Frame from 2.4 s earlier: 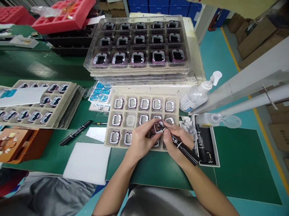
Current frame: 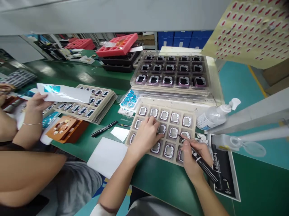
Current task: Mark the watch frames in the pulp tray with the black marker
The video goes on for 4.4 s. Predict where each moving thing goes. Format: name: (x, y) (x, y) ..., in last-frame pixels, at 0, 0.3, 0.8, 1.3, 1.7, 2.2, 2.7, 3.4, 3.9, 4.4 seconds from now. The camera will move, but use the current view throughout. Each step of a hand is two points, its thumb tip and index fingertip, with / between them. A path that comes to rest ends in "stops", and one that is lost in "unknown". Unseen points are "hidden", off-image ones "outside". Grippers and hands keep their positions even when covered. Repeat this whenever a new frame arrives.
purple and silver watch frame: (162, 130) (162, 130) (176, 133) (178, 136) stops
left hand: (161, 134)/(159, 127) (162, 133)/(159, 129) (176, 138)/(180, 125) (180, 141)/(181, 131) stops

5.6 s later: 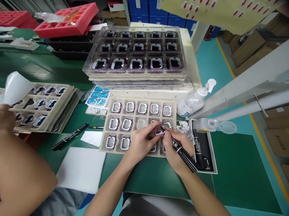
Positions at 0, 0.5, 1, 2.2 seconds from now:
purple and silver watch frame: (158, 130) (158, 129) (158, 129) (142, 127)
left hand: (160, 134)/(161, 123) (158, 133)/(161, 123) (161, 135)/(159, 122) (149, 129)/(148, 120)

